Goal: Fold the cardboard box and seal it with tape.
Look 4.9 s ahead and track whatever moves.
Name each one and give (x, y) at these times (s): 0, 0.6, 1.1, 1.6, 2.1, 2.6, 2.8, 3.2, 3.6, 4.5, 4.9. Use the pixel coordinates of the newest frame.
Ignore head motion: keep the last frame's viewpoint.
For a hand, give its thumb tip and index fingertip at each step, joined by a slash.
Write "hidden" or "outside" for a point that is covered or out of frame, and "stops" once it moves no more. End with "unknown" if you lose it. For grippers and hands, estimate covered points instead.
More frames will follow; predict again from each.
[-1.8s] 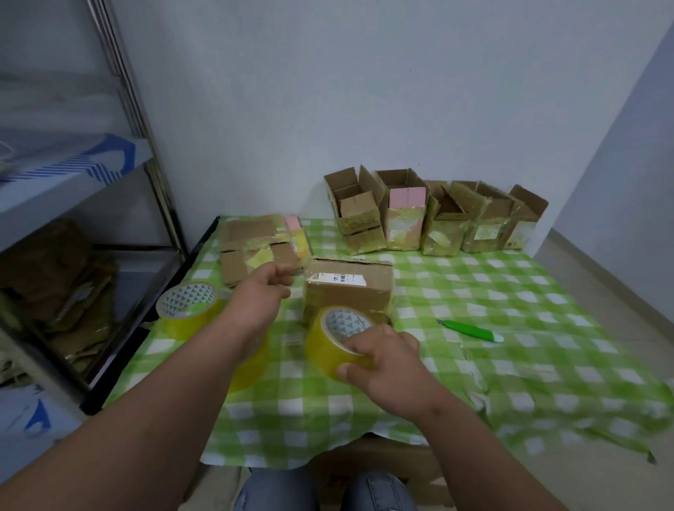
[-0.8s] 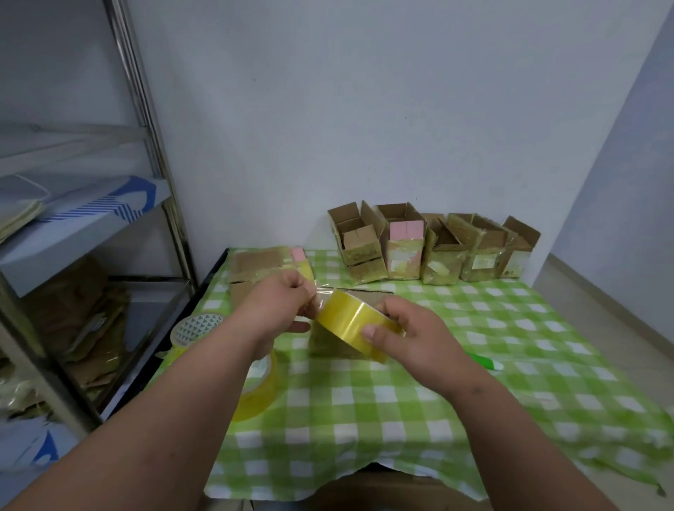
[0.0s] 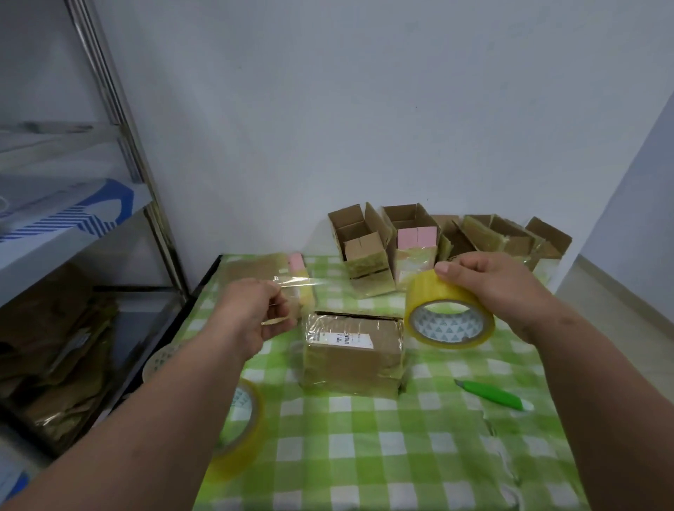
yellow packing tape roll: (449, 310) (443, 332) (440, 336) (436, 347) (433, 360) (428, 418) (428, 429) (424, 439) (417, 439) (420, 478) (416, 476)
small cardboard box with white and yellow labels: (353, 353) (353, 353) (353, 353) (354, 352) (354, 354) (348, 378) (354, 378) (363, 378) (360, 370) stops
left hand: (276, 291)/(282, 292) (295, 306)/(295, 305) (296, 313)/(291, 312) (308, 319)/(294, 316) (324, 319)/(326, 321) (318, 334)/(322, 340) (335, 327)/(322, 330) (378, 364)/(331, 319) (372, 370)/(359, 325) (360, 392)/(371, 339) (388, 392)/(372, 346)
right hand: (432, 263)/(454, 291) (416, 291)/(446, 311) (410, 294)/(434, 312) (411, 305)/(427, 322) (419, 312)/(438, 333) (429, 379)/(443, 391) (425, 393)/(424, 403) (422, 408)/(412, 407) (425, 428)/(403, 408) (422, 441)/(421, 460) (417, 433)/(408, 448)

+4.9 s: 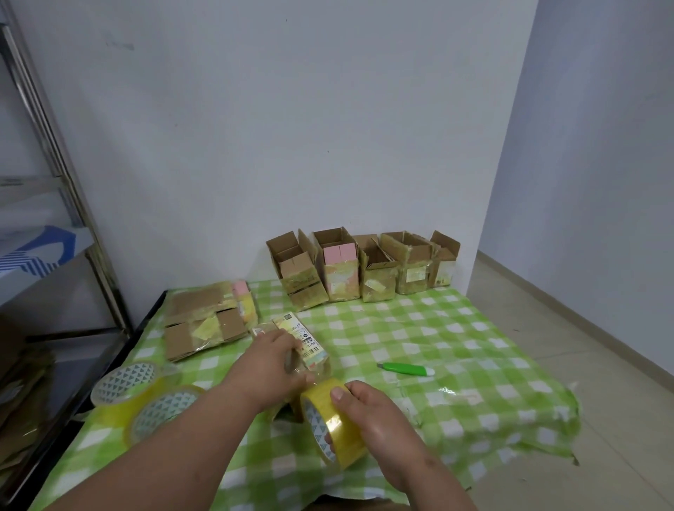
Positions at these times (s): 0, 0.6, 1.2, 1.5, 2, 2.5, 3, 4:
yellow packing tape roll: (333, 424) (312, 408) (309, 410) (309, 406) (309, 408) (304, 411) (303, 410) (312, 410)
small cardboard box with white and yellow labels: (293, 358) (285, 356) (283, 348) (280, 347) (283, 348) (290, 340) stops
green utility knife: (405, 369) (405, 369) (405, 369) (405, 369) (405, 369) (405, 369) (405, 369) (331, 357)
left hand: (315, 373)/(302, 340) (302, 363)/(302, 335) (289, 340)/(298, 322) (280, 351)/(292, 325) (272, 352)/(273, 351) (301, 380)/(286, 351) (300, 382)/(290, 346) (311, 385)/(288, 344)
right hand: (330, 390)/(327, 407) (309, 401)/(307, 403) (309, 408)/(305, 409) (308, 400)/(305, 403) (303, 400)/(302, 404) (297, 405)/(291, 403) (362, 376)/(355, 380) (321, 357)/(313, 349)

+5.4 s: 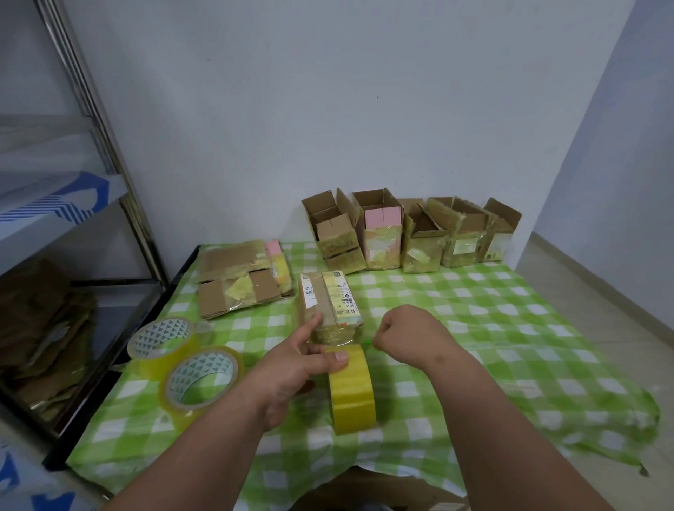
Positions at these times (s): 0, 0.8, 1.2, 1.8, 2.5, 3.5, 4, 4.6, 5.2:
yellow packing tape roll: (351, 389) (349, 392) (352, 394) (378, 387) (385, 400) (367, 425) (350, 381) (376, 356) (416, 352)
small cardboard box with white and yellow labels: (329, 308) (329, 308) (329, 308) (334, 316) (330, 336) stops
left hand: (351, 359)/(327, 311) (353, 371)/(328, 314) (356, 356)/(333, 311) (333, 329)/(327, 316) (317, 346)/(331, 310) (358, 351)/(347, 355) (301, 316)/(298, 330) (280, 310)/(285, 318) (272, 318)/(271, 320)
right hand: (386, 339)/(384, 344) (349, 343)/(345, 349) (352, 349)/(348, 350) (371, 340)/(376, 341) (362, 354)/(378, 355) (352, 347)/(351, 364) (361, 379)/(348, 385) (370, 334)/(409, 351) (389, 307)/(413, 334)

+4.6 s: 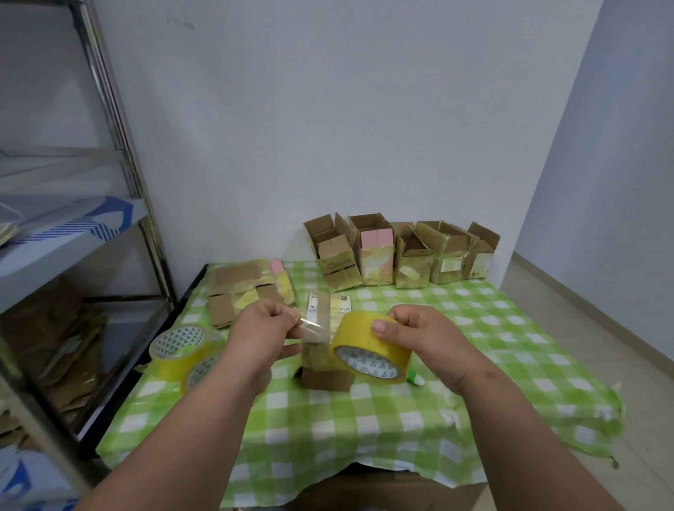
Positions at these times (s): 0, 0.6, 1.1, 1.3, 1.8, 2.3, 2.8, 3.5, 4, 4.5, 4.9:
yellow packing tape roll: (371, 346) (405, 348) (399, 360) (394, 366) (387, 368) (389, 369) (384, 374) (382, 376) (379, 376) (365, 360) (347, 384)
small cardboard box with white and yellow labels: (327, 340) (327, 340) (327, 340) (327, 340) (327, 340) (330, 337) (330, 337) (330, 339) (330, 339) (323, 324) (333, 328)
left hand: (289, 313)/(294, 319) (280, 322)/(280, 324) (279, 342)/(279, 344) (286, 344)/(283, 350) (296, 344)/(288, 330) (287, 347)/(314, 331) (309, 352)/(315, 335) (316, 352)/(313, 338) (316, 348)/(316, 321) (285, 324)/(299, 303) (335, 343)/(304, 314)
right hand: (366, 327)/(398, 341) (382, 309)/(403, 333) (374, 326)/(400, 335) (370, 328)/(387, 338) (369, 328)/(364, 340) (356, 342)/(363, 344) (352, 346)/(364, 340) (340, 346)/(359, 341) (346, 346)/(360, 341) (354, 350)/(348, 325) (347, 370)/(337, 340)

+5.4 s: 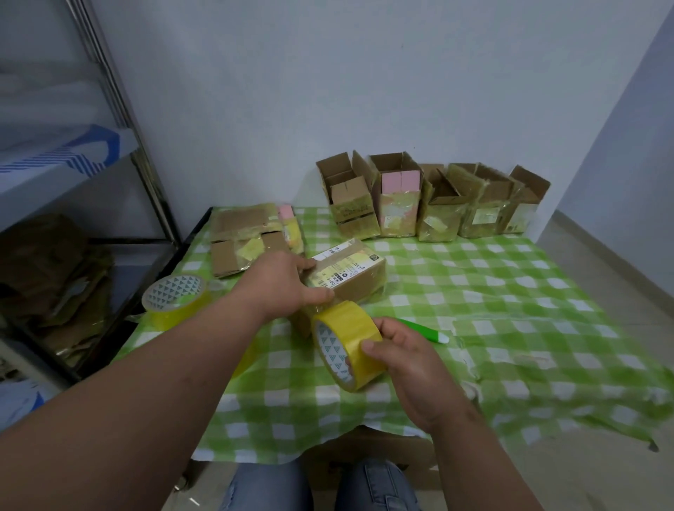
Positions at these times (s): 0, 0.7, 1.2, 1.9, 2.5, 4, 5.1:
small cardboard box with white and yellow labels: (342, 278) (347, 270) (348, 270) (348, 270) (348, 270) (348, 270) (356, 270)
green utility knife: (420, 331) (420, 331) (420, 331) (405, 325) (350, 287) hidden hidden
left hand: (335, 291)/(312, 258) (327, 274)/(320, 257) (327, 297)/(302, 255) (329, 304)/(311, 282) (328, 311)/(306, 268) (331, 319)/(320, 269) (329, 285)/(320, 268)
right hand: (362, 346)/(351, 336) (356, 334)/(344, 337) (368, 344)/(352, 338) (419, 330)/(410, 316) (357, 287)/(348, 281) (380, 297)/(380, 307) (331, 309)/(328, 310)

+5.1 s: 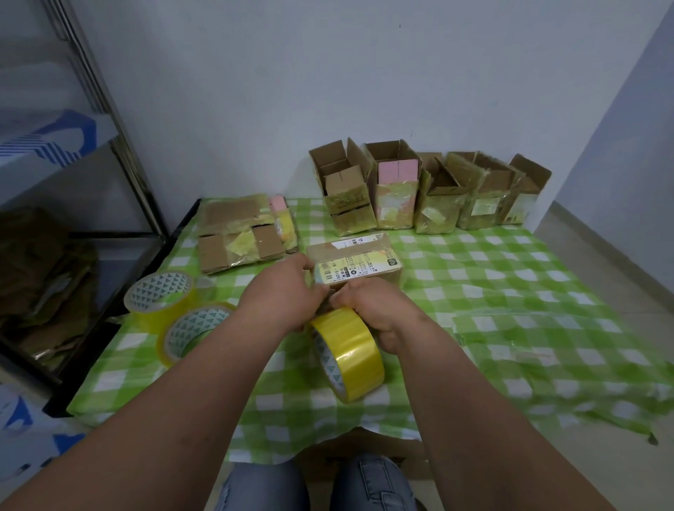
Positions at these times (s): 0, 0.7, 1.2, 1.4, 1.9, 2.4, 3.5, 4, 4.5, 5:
yellow packing tape roll: (347, 354) (381, 349) (390, 317) (376, 314) (386, 320) (395, 352) (383, 313) (396, 331) (393, 352) (374, 349)
small cardboard box with white and yellow labels: (354, 268) (355, 267) (352, 267) (351, 267) (345, 270) (328, 282) (330, 288) stops
left hand: (324, 283)/(315, 264) (326, 289)/(322, 247) (315, 290)/(321, 251) (310, 288)/(320, 253) (287, 271)/(310, 250) (289, 280)/(283, 250) (371, 237)/(363, 254) (378, 216)/(377, 225) (370, 210)/(363, 221) (367, 230)/(361, 236)
right hand: (327, 308)/(324, 308) (381, 292)/(380, 293) (400, 267)/(401, 268) (402, 271)/(401, 271) (399, 283)/(402, 280) (393, 294)/(399, 297) (386, 313)/(373, 312) (406, 320)/(409, 357) (393, 330)/(389, 352) (380, 352)/(366, 347)

